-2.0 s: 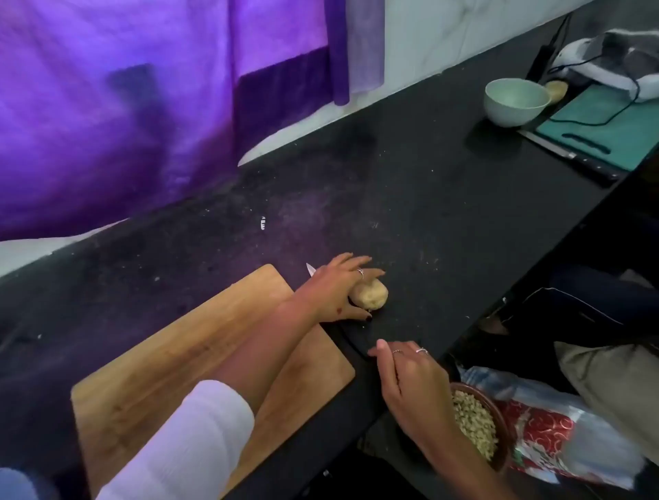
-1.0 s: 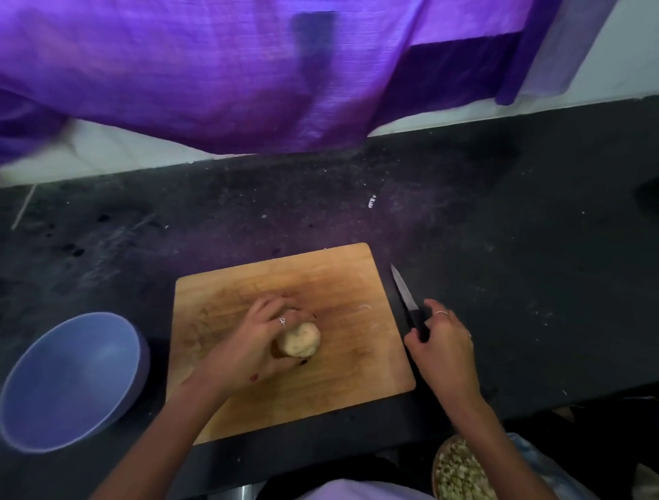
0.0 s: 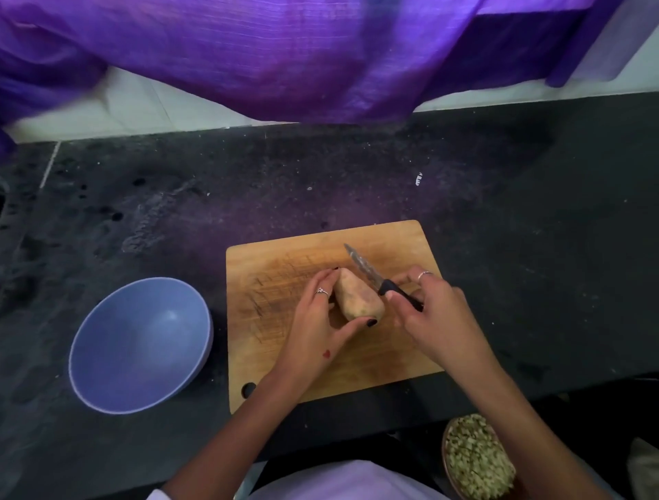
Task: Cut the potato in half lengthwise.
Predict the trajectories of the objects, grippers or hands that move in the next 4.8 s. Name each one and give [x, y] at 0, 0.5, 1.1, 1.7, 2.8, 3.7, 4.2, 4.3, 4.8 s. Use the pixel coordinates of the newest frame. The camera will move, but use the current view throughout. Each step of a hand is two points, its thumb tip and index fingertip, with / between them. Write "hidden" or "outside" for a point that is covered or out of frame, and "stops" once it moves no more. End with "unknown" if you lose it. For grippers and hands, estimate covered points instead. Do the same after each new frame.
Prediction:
small black-handled knife: [381, 282] [377, 283] [373, 277] [371, 272] [356, 278] [369, 286] [377, 282] [375, 285] [384, 300]
left hand: [371, 316]/[340, 263] [372, 316]/[343, 265] [370, 318]/[345, 269] [366, 311]/[346, 266] [369, 310]/[342, 264] [370, 308]/[348, 268] [374, 307]/[352, 264] [375, 308]/[352, 266] [375, 312]/[356, 270]
right hand: [386, 290]/[385, 287] [384, 281]/[386, 273] [375, 272]/[379, 271] [374, 270]/[381, 271] [355, 290]/[355, 277] [375, 290]/[372, 283] [387, 281]/[385, 282] [380, 285]/[377, 281] [383, 301]/[386, 292]

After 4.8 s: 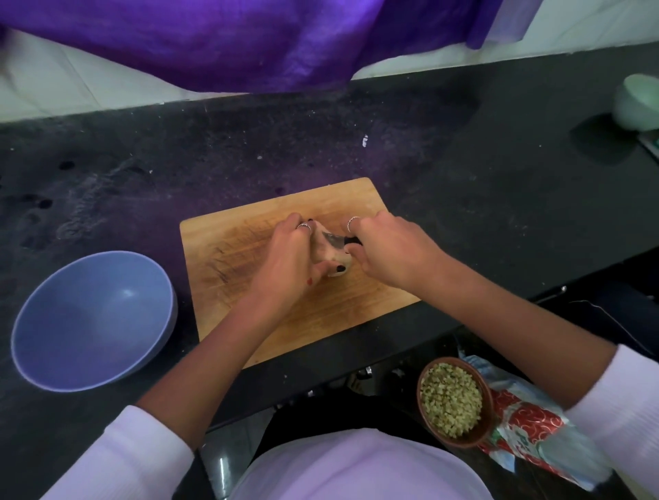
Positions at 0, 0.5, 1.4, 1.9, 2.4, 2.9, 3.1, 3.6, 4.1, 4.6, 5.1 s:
small black-handled knife: [344, 242] [351, 239] [352, 235] [352, 242] [349, 253] [346, 247] [347, 247] [345, 256] [349, 247] [344, 246] [343, 257]
right hand: [343, 242]/[345, 236] [349, 252]/[370, 246] [344, 238]/[376, 239] [350, 225]/[371, 257] [350, 242]/[364, 270] [350, 249]/[364, 277] [350, 244]/[362, 277] [348, 251]/[362, 277] [356, 244]/[365, 254] [361, 242]/[341, 243] [341, 254]/[357, 278]

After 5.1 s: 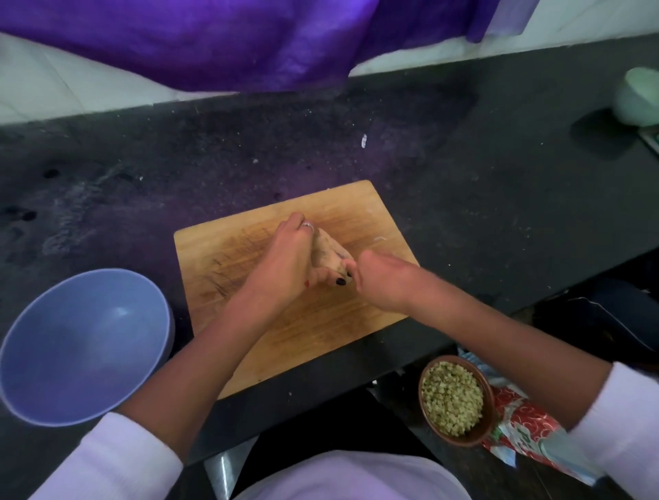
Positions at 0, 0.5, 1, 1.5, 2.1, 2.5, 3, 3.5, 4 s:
potato: [331, 256] [337, 269] [338, 267] [344, 269] [345, 273] [340, 272] stops
small black-handled knife: [347, 268] [345, 267] [347, 262] [358, 269] [359, 273] [350, 268] [356, 264] [361, 263] [365, 272]
left hand: [341, 281]/[315, 235] [332, 276]/[343, 234] [339, 279]/[343, 238] [348, 279]/[346, 247] [350, 283]/[346, 251] [345, 285]/[343, 248] [343, 285]/[345, 244] stops
right hand: [344, 265]/[361, 290] [345, 273]/[352, 288] [352, 268]/[346, 265] [358, 274]/[367, 283] [354, 273]/[368, 292] [354, 278]/[357, 277] [372, 272]/[375, 275] [369, 271]/[379, 287] [362, 275]/[385, 292]

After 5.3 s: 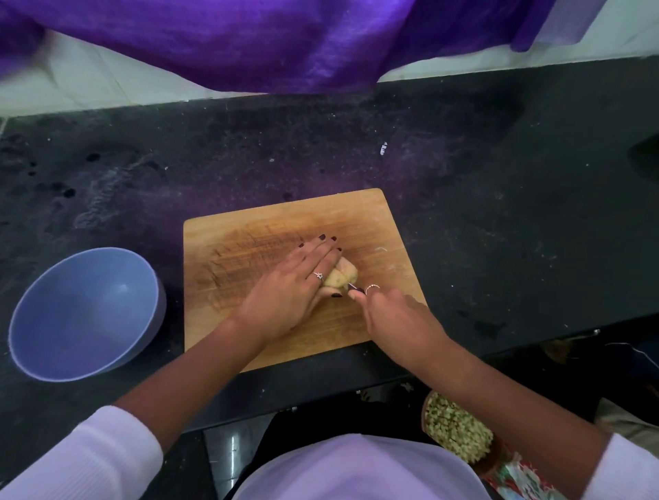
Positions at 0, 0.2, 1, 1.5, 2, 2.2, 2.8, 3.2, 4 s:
potato: [340, 272] [340, 273] [340, 270] [340, 266] [342, 267] [341, 266] [343, 262] [343, 254] [359, 262]
small black-handled knife: [356, 289] [356, 289] [355, 288] [356, 278] [358, 282] [357, 281] [354, 283] [360, 256] [375, 270]
left hand: [337, 285]/[332, 252] [341, 283]/[332, 253] [340, 282]/[332, 253] [329, 281]/[343, 248] [333, 281]/[339, 256] [333, 280]/[341, 252] [334, 273]/[344, 241] [330, 271]/[357, 225] [341, 269]/[374, 229]
right hand: [350, 288]/[367, 305] [349, 291]/[364, 299] [350, 291]/[363, 296] [352, 278]/[367, 291] [353, 282]/[367, 298] [352, 282]/[367, 299] [352, 277]/[370, 300] [364, 241]/[368, 254] [371, 258]/[395, 278]

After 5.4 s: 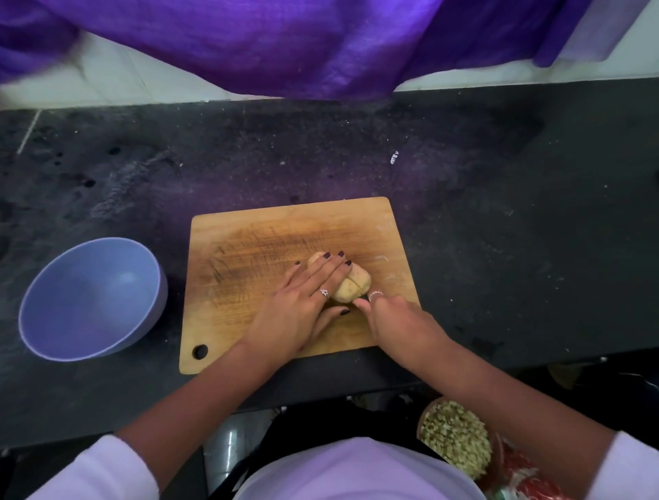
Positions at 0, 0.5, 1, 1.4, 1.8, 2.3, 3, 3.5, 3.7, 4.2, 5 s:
potato: [349, 280] [357, 287] [357, 286] [358, 286] [358, 285] [357, 283] [356, 272] [344, 268] [346, 266] [345, 259] [339, 254]
small black-handled knife: [366, 298] [370, 305] [372, 301] [377, 306] [370, 302] [368, 305] [361, 300] [354, 294] [360, 295] [422, 304] [373, 221]
left hand: [344, 303]/[343, 261] [358, 305]/[353, 269] [356, 305]/[354, 265] [357, 303]/[355, 264] [357, 301]/[356, 264] [353, 299]/[354, 261] [349, 285]/[352, 249] [333, 280]/[345, 241] [344, 285]/[352, 238] [351, 285]/[324, 224] [353, 280]/[325, 218]
right hand: [354, 296]/[369, 308] [362, 304]/[377, 315] [366, 302]/[378, 316] [372, 306]/[383, 323] [366, 303]/[374, 317] [364, 304]/[374, 311] [357, 298]/[366, 310] [352, 292]/[360, 297] [357, 295]/[366, 305] [418, 305]/[439, 334] [340, 234]/[334, 251]

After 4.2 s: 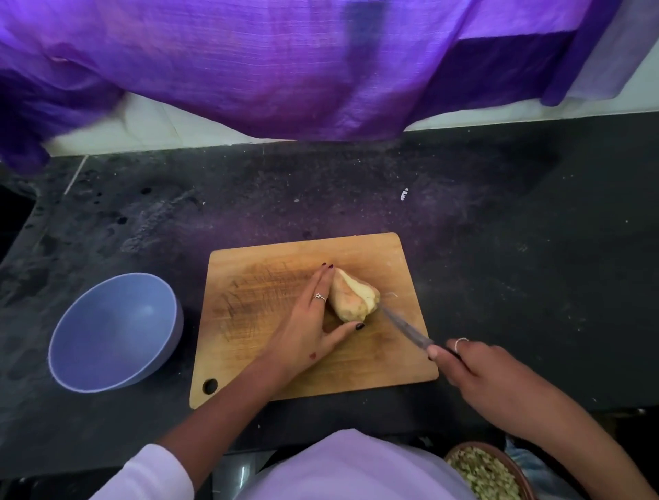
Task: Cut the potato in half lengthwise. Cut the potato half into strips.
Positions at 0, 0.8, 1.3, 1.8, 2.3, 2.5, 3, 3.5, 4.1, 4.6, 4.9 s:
potato: [353, 295] [346, 291] [348, 288] [345, 288] [294, 280] [314, 304] [320, 309] stops
potato half: hidden hidden hidden hidden [372, 285] [373, 263] [364, 261] [366, 270] stops
small black-handled knife: [428, 345] [380, 259] [386, 253] [385, 252] [412, 250] [403, 236] [382, 239] [355, 308] [334, 304] [339, 302] [340, 300]
left hand: [359, 322]/[333, 260] [360, 317]/[333, 255] [355, 322]/[334, 252] [352, 318]/[330, 249] [314, 304]/[290, 242] [327, 331]/[317, 263] [328, 335]/[323, 267] [328, 330]/[312, 270] [329, 328]/[310, 274] stops
right hand: [424, 346]/[446, 377] [347, 270]/[342, 287] [352, 265]/[345, 279] [346, 266]/[349, 281] [364, 279]/[385, 283] [365, 270]/[395, 249] [358, 262]/[385, 255] [354, 312]/[355, 335] [337, 305]/[332, 305] [340, 302]/[340, 312] [344, 300]/[333, 290]

